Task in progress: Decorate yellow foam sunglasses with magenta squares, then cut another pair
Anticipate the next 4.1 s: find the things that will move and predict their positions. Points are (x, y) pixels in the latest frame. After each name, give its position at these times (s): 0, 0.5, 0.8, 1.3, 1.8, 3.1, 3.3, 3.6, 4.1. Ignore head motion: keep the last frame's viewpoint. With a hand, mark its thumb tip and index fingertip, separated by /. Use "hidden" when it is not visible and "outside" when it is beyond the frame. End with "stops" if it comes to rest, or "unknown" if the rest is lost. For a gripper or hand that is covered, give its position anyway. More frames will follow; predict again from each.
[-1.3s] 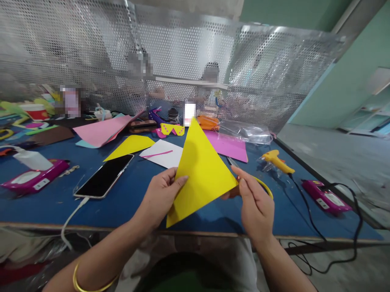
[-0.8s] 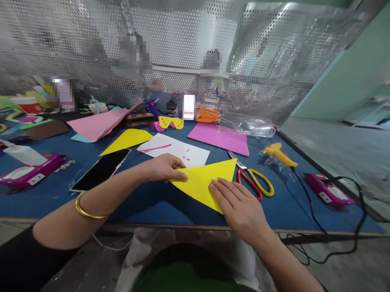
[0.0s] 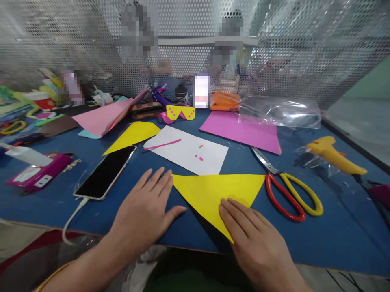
left hand: (188, 208)/(180, 179) (199, 219)/(214, 210) (222, 196)/(222, 191) (221, 144)/(220, 146) (211, 148)/(207, 150) (214, 145)/(211, 158) (212, 141)/(212, 156) (215, 147)/(209, 159) (216, 146)/(207, 164)
right hand: (238, 229)/(218, 210) (259, 227)/(247, 192) (280, 203)/(237, 189) (279, 137)/(226, 142) (244, 141)/(218, 146) (240, 146)/(218, 146) (242, 144)/(221, 144) (243, 147)/(218, 147) (242, 149)/(215, 149)

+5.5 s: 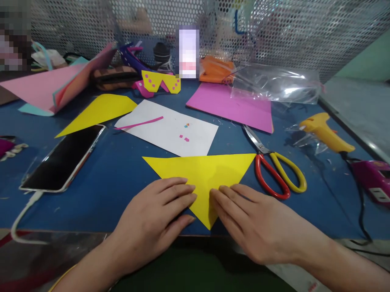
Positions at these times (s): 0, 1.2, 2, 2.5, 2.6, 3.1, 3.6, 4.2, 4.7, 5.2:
left hand: (192, 214)/(198, 198) (184, 213)/(192, 210) (185, 197)/(183, 205) (185, 196)/(181, 205) (184, 195)/(181, 205) (185, 195)/(181, 203) (171, 191)/(180, 201) (184, 197)/(180, 203) stops
right hand: (229, 226)/(212, 209) (224, 209)/(214, 206) (216, 199)/(221, 207) (215, 199)/(224, 208) (215, 199)/(224, 208) (216, 199)/(224, 207) (216, 199)/(224, 206) (216, 198)/(225, 208) (246, 196)/(242, 196) (221, 202)/(226, 204)

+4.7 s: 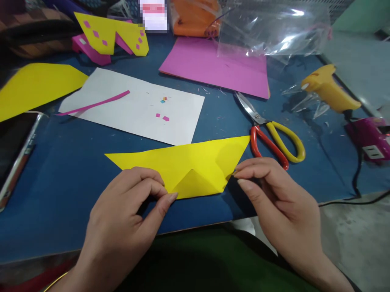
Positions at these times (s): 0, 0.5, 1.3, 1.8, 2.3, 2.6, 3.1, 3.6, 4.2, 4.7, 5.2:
left hand: (170, 189)/(165, 199) (169, 190)/(165, 200) (167, 190)/(166, 200) (167, 191)/(166, 200) (167, 190)/(165, 202) (168, 191)/(164, 201) (191, 228)/(199, 197) (196, 232)/(199, 198) (152, 244)/(151, 220) (183, 231)/(185, 204) (183, 222)/(187, 201)
right hand: (242, 179)/(237, 180) (214, 189)/(219, 191) (212, 185)/(219, 192) (211, 183)/(218, 190) (210, 183)/(219, 190) (213, 184)/(220, 191) (225, 183)/(225, 187) (209, 227)/(199, 204) (207, 233)/(199, 207) (203, 258)/(185, 229) (196, 237)/(190, 207)

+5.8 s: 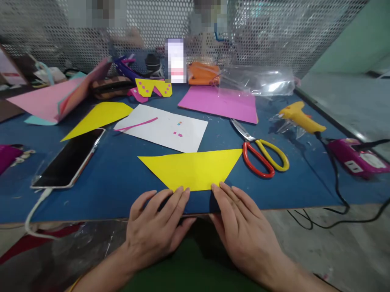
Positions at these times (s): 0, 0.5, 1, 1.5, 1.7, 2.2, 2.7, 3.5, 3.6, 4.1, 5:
yellow triangular sheet: (193, 169) (189, 171) (189, 172) (190, 172) (189, 172) (191, 172) (190, 170) (192, 168) (192, 168) (177, 103) (181, 108)
left hand: (191, 210)/(191, 191) (199, 222)/(199, 193) (172, 219)/(174, 195) (198, 219)/(193, 191) (193, 218)/(192, 191) (182, 221)/(181, 194) (202, 220)/(200, 190) (160, 214)/(166, 218) (170, 212)/(174, 219) (180, 123)/(183, 122) (186, 124)/(188, 122)
right hand: (215, 211)/(214, 191) (213, 213)/(211, 192) (216, 212)/(212, 193) (214, 217)/(210, 195) (195, 223)/(194, 196) (212, 219)/(216, 190) (212, 217)/(215, 190) (212, 192)/(207, 194) (211, 190)/(206, 190) (209, 132)/(193, 128) (200, 117)/(200, 124)

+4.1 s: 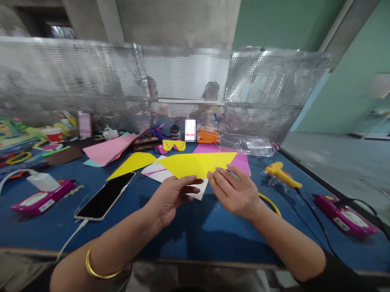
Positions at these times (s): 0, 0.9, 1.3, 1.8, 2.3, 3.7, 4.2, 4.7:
yellow triangular sheet: (196, 164) (196, 164) (197, 164) (201, 162) (206, 158) (196, 174) (192, 170) (191, 168)
scissors with red and yellow handles: (259, 198) (259, 198) (259, 198) (259, 198) (259, 198) (259, 198) (251, 196) (255, 195)
left hand: (197, 175)/(198, 175) (199, 174)/(200, 173) (201, 175)/(201, 175) (203, 177)/(203, 179) (210, 186)/(203, 198) (202, 177)/(203, 178) (199, 175)/(197, 173) (198, 175)/(196, 173)
right hand: (214, 182)/(205, 179) (208, 170)/(208, 174) (204, 176)/(206, 178) (205, 174)/(207, 179) (209, 170)/(213, 174) (206, 181)/(211, 187) (241, 189)/(240, 186) (262, 203)/(253, 187)

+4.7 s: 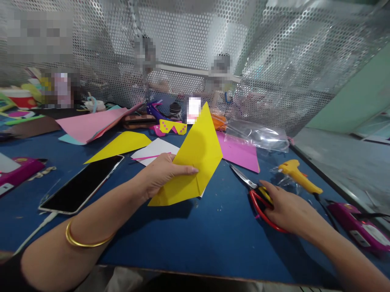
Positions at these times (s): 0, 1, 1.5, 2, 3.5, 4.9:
yellow triangular sheet: (194, 161) (181, 149) (188, 158) (190, 159) stops
scissors with red and yellow handles: (258, 193) (246, 186) (239, 193) (237, 194) (237, 197) (238, 198)
left hand: (203, 171)/(199, 167) (190, 156)/(188, 155) (196, 166)/(193, 163) stops
right hand: (269, 205)/(259, 185) (245, 204)/(228, 178) (243, 210)/(220, 188) (233, 211)/(217, 190) (231, 212)/(217, 191) (231, 211)/(219, 196)

